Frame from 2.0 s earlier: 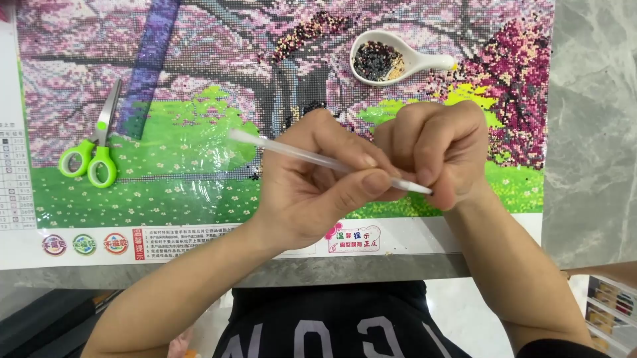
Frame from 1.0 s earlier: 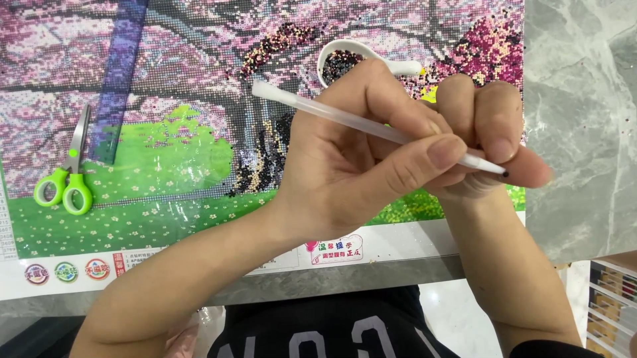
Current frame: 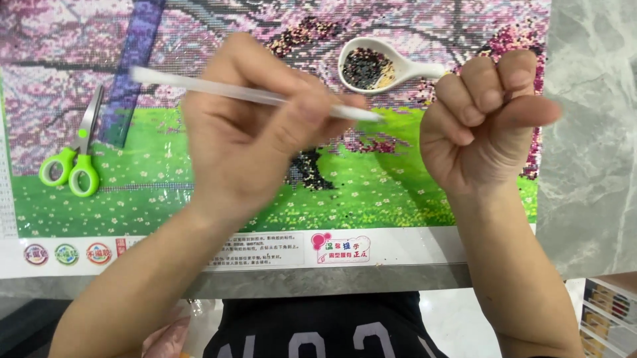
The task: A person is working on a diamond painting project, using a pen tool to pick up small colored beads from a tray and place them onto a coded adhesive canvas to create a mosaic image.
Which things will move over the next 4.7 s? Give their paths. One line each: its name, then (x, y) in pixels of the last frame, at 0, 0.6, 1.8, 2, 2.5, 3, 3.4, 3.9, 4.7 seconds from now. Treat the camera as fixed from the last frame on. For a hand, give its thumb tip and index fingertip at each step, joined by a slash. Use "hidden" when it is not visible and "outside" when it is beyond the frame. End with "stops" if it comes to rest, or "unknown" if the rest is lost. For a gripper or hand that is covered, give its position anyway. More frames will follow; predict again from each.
translucent white diamond painting pen: (256, 95) (241, 84) (252, 85) (250, 84) (252, 88) (239, 84) (231, 79) stops
left hand: (324, 97)/(305, 96) (290, 92)/(276, 93) (290, 101)/(278, 97) (289, 101)/(279, 97) (288, 103)/(278, 97) (288, 91)/(278, 90) (284, 86)/(273, 84) stops
right hand: (547, 110)/(515, 90) (438, 88)/(441, 78) (484, 59)/(469, 51) (496, 59)/(469, 57) (502, 74)/(473, 126) (544, 90)/(484, 140) outside/(608, 57) (619, 67)/(579, 80) outside

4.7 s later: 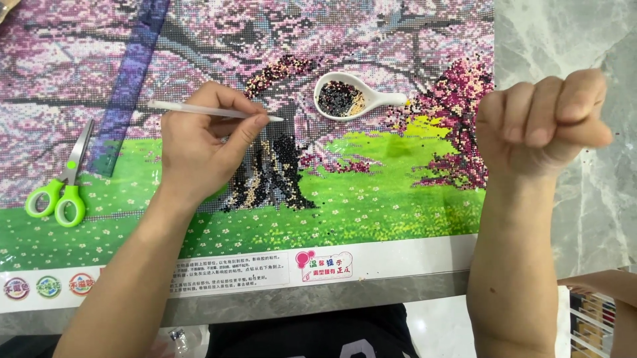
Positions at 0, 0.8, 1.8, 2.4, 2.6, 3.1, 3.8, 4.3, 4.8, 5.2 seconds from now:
translucent white diamond painting pen: (215, 111) (212, 109) (363, 175) (372, 172) (378, 182) (387, 190) (376, 167) (384, 173) (381, 162) (375, 152)
left hand: (266, 115)/(256, 113) (266, 113)/(253, 109) (447, 166)/(452, 178) (444, 169)/(445, 178) (450, 175)/(457, 182) (449, 174)/(459, 190) (440, 158)/(453, 173) (449, 168)/(459, 171) (441, 163)/(456, 165) (462, 178)/(451, 161)
right hand: (598, 136)/(565, 118) (620, 161)/(574, 143) (492, 198)/(460, 175) (476, 195)/(451, 169) (474, 204)/(456, 168) (469, 206)/(445, 174) (522, 141)/(467, 179) (524, 156)/(467, 179) (510, 163)/(452, 178) (517, 175)/(454, 192)

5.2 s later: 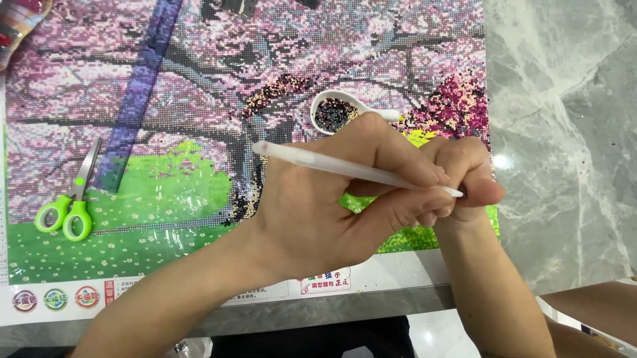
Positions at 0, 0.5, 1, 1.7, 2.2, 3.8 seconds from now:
translucent white diamond painting pen: (356, 170) (364, 176) (366, 155) (361, 128) (363, 140) (364, 144)
left hand: (437, 195)/(427, 179) (440, 197)/(435, 183) (444, 192)/(422, 180) (431, 166)/(413, 156) (439, 173)/(410, 179) (439, 188)/(415, 186)
right hand: (498, 189)/(441, 205) (495, 202)/(439, 195) (486, 211)/(434, 202) (465, 208)/(436, 195) (465, 218)/(433, 194) (478, 214)/(428, 203)

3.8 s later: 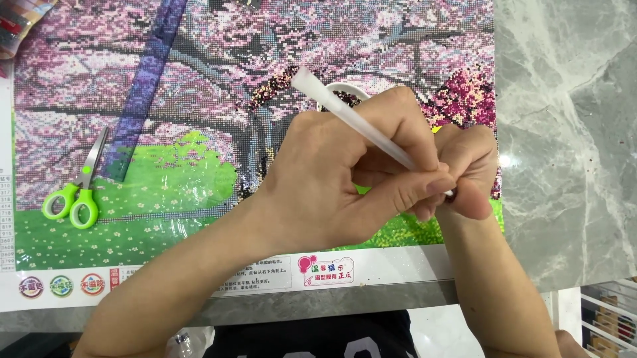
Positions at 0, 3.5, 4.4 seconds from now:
translucent white diamond painting pen: (372, 134) (320, 120) (276, 167)
left hand: (448, 179)/(423, 178) (424, 160)/(405, 155) (325, 186)/(323, 178)
right hand: (485, 208)/(433, 197) (460, 171)/(463, 162) (399, 156)/(428, 130)

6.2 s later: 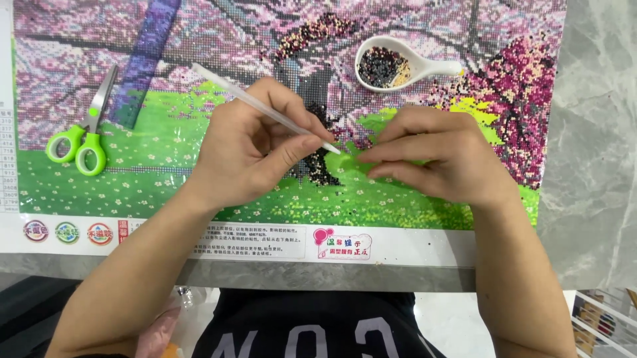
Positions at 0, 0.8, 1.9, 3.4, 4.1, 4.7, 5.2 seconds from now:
translucent white diamond painting pen: (267, 109) (284, 157) (292, 201) (310, 205) (265, 173) (273, 157) (267, 129)
left hand: (319, 140)/(309, 126) (342, 188)/(323, 173) (353, 212)/(334, 200) (360, 213)/(348, 206) (332, 165)/(313, 159) (333, 144)/(310, 141) (330, 130)/(308, 120)
right hand: (371, 174)/(361, 160) (398, 204)/(394, 203) (406, 215)/(409, 199) (403, 211)/(397, 188) (379, 160)/(371, 121) (362, 157)/(358, 110) (359, 155)/(358, 107)

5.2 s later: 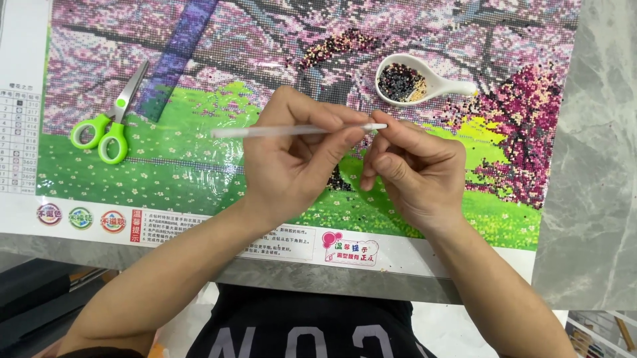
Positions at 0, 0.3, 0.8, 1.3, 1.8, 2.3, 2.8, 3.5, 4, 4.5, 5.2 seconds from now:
translucent white diamond painting pen: (299, 130) (296, 115) (305, 111) (289, 102) (313, 129) (318, 152) (324, 156) (325, 156) (324, 155) (317, 156) (358, 175)
left hand: (357, 135)/(337, 125) (354, 127)/(337, 114) (356, 130)/(337, 115) (341, 112)/(323, 105) (358, 162)/(350, 152) (366, 189)/(358, 173) (369, 193)/(358, 180) (374, 192)/(361, 178) (374, 191)/(361, 178) (372, 184)/(356, 169) (371, 189)/(367, 182)
right hand: (377, 163)/(379, 117) (373, 165)/(376, 118) (375, 168)/(380, 118) (385, 166)/(382, 135) (365, 197)/(367, 192) (369, 228)/(391, 195) (375, 237)/(404, 197) (382, 237)/(410, 194) (384, 239)/(409, 195) (380, 231)/(403, 192) (510, 107)/(495, 99)

